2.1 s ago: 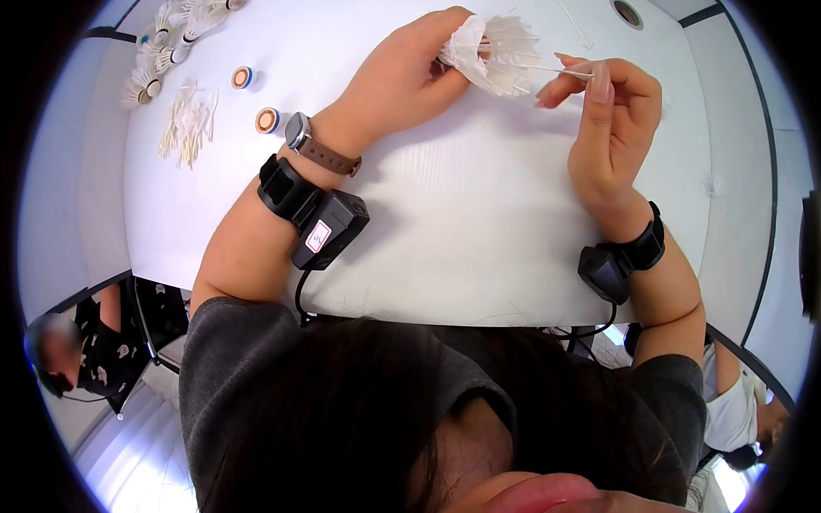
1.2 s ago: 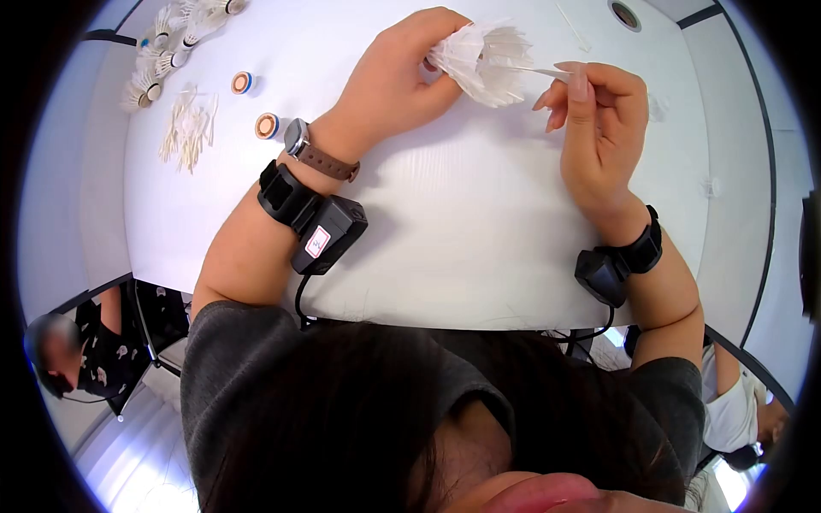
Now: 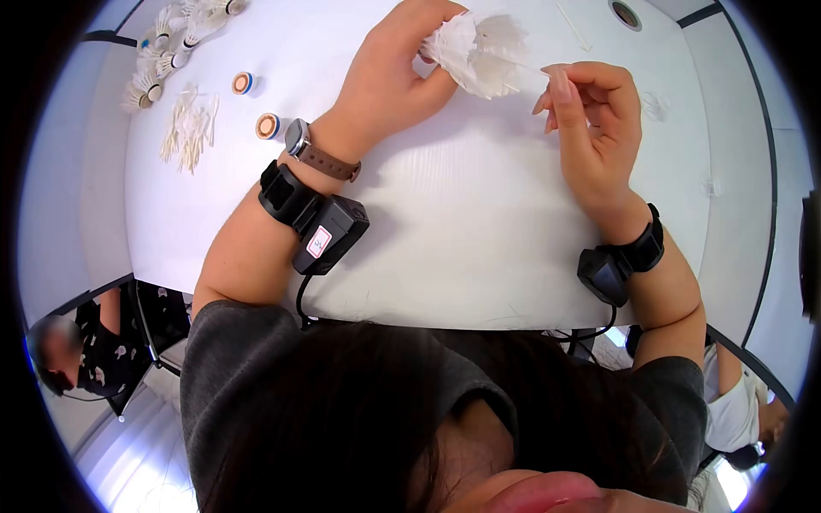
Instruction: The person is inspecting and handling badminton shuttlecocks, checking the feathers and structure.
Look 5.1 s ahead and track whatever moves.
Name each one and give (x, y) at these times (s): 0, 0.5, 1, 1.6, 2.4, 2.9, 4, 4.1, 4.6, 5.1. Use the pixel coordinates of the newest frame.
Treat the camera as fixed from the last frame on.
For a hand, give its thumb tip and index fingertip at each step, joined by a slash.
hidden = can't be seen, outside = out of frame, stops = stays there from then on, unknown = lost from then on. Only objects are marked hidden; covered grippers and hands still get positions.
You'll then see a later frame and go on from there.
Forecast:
white feather shuttlecock with blue band: (475, 54) (479, 64) (486, 73) (486, 77) (482, 78) (483, 80) (483, 72) (482, 71) (483, 66) (488, 78)
single white feather: (526, 76) (519, 80) (519, 85) (515, 85) (512, 87) hidden hidden hidden hidden hidden
left hand: (462, 62)/(466, 31) (470, 70)/(479, 31) (463, 74)/(481, 42) (462, 75)/(482, 47) (461, 82)/(482, 46) (469, 92)/(484, 53) (476, 101)/(486, 63) (475, 100)/(489, 57) (478, 97)/(489, 55) (483, 106)/(492, 65)
right hand: (549, 85)/(557, 72) (532, 93)/(543, 94) (532, 95)/(535, 97) (522, 95)/(537, 89) (521, 97)/(540, 80) (524, 94)/(546, 57) (530, 89)/(547, 48) (529, 88)/(546, 47) (534, 89)/(559, 41) (533, 92)/(554, 49)

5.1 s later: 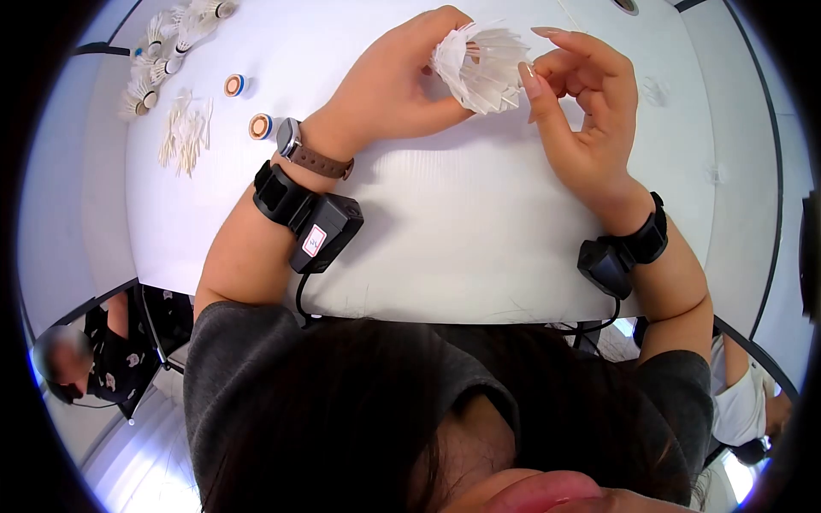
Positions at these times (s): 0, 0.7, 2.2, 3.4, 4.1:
left hand: (477, 96)/(484, 53) (464, 85)/(476, 48) (463, 89)/(477, 46) (466, 91)/(479, 53) (463, 84)/(476, 43)
right hand: (527, 79)/(546, 33) (534, 80)/(547, 34) (532, 78)/(541, 34) (525, 84)/(538, 31) (519, 68)/(518, 92)

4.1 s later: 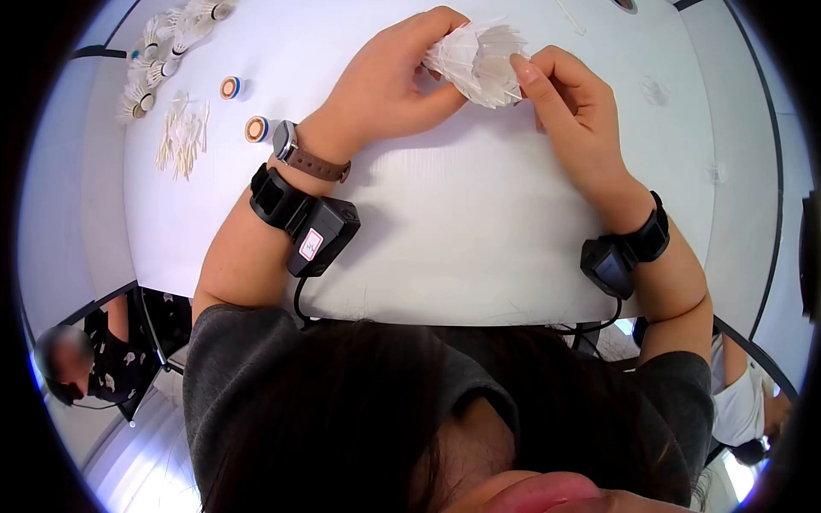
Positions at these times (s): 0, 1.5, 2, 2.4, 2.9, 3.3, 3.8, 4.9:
white feather shuttlecock with blue band: (476, 63) (470, 76) (475, 70) (473, 67) (472, 70) (474, 71) (467, 82) (464, 94)
left hand: (459, 85)/(473, 42) (459, 98)/(466, 69) (463, 93)/(474, 48) (460, 94)/(468, 49) (459, 92)/(469, 50) (463, 94)/(469, 61) (466, 107)/(463, 76) (466, 127)/(473, 90)
right hand: (516, 68)/(515, 92) (498, 82)/(505, 107) (503, 83)/(513, 106) (508, 73)/(522, 109) (505, 75)/(508, 105) (511, 72)/(521, 105) (496, 84)/(501, 106) (503, 84)/(507, 99)

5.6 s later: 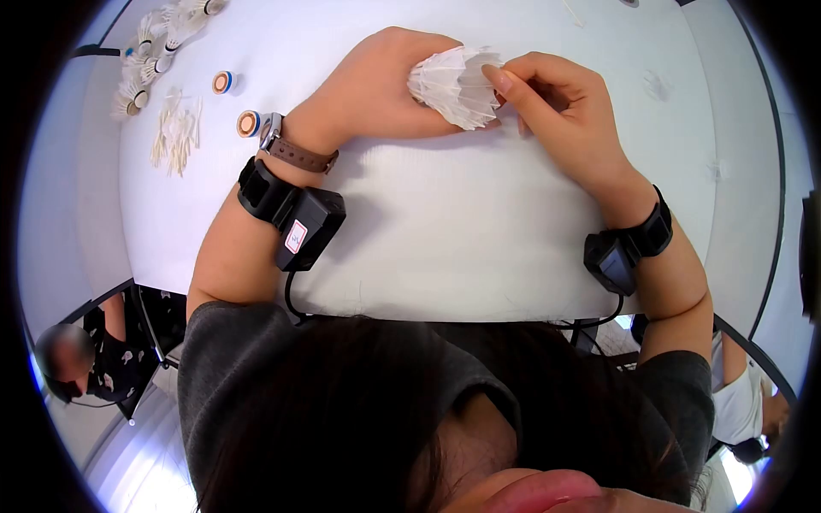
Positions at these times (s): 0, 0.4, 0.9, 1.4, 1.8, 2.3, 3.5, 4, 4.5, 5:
white feather shuttlecock with blue band: (455, 86) (455, 87) (461, 75) (459, 78) (460, 84) (463, 74) (454, 71) (454, 70) (458, 77) (461, 67)
left hand: (462, 121)/(467, 83) (476, 122)/(460, 87) (470, 112)/(469, 68) (476, 114)/(462, 63) (470, 103)/(455, 70) (476, 107)/(467, 64) (462, 110)/(467, 69) (467, 110)/(465, 67) (470, 126)/(466, 70) (475, 120)/(466, 65)
right hand: (495, 82)/(493, 94) (493, 84)/(491, 98) (503, 71)/(499, 81) (495, 76)/(502, 90) (496, 77)/(501, 88) (504, 63)/(497, 71) (493, 73)/(479, 82) (495, 74)/(483, 85) (500, 66)/(502, 80) (509, 70)/(509, 84)

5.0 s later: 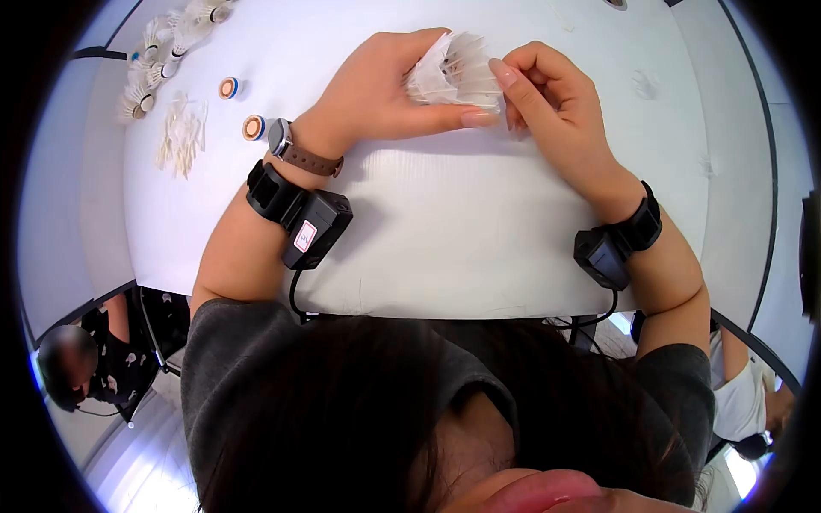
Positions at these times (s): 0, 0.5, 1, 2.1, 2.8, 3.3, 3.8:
white feather shuttlecock with blue band: (454, 73) (471, 77) (457, 86) (440, 67) (460, 62) (458, 70) (467, 50)
left hand: (469, 123)/(460, 71) (481, 125)/(470, 84) (466, 102)/(459, 87) (410, 14)/(413, 62) (434, 14)/(434, 67) (434, 11)/(435, 59) (443, 28)/(454, 7)
right hand: (498, 74)/(500, 88) (515, 63)/(496, 69) (487, 78)/(493, 98) (493, 71)/(492, 87) (511, 58)/(525, 81) (498, 77)/(504, 96) (520, 42)/(517, 66)

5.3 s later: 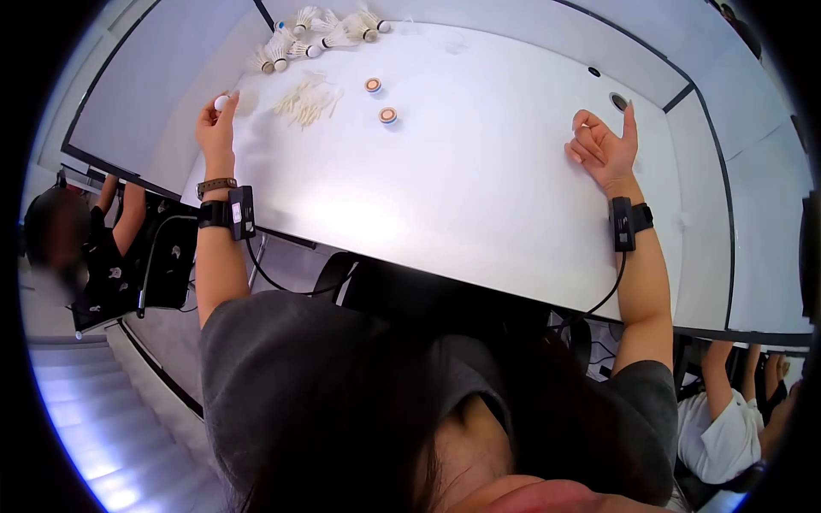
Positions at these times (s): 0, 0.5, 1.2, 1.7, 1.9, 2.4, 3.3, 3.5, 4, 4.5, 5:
bunch of loose white feathers: (307, 99) (307, 99) (307, 99) (316, 107) hidden hidden (548, 148) (544, 146) (545, 145) (537, 141) (534, 147)
cork shuttlecock base with blue band: (387, 115) (387, 115) (387, 115) (387, 115) (387, 115) (442, 132) (579, 161) (579, 161) (579, 161) (579, 161) (584, 153)
left hand: (235, 94)/(230, 94) (232, 103)/(214, 96) (340, 126)/(323, 71) (350, 154)/(349, 104) (373, 162)/(378, 107) (439, 182)/(457, 117) (545, 182)/(565, 109) (544, 179)/(556, 102) (539, 163)/(555, 104) (527, 148)/(547, 103) (527, 149)/(543, 108)
right hand: (631, 104)/(581, 128) (644, 102)/(581, 132) (645, 104)/(583, 129) (642, 103)/(574, 122) (644, 102)/(574, 119) (642, 103)/(570, 118) (628, 95)/(580, 128) (625, 89)/(586, 135) (575, 116)/(595, 141) (567, 156)/(600, 148) (575, 155)/(605, 159)

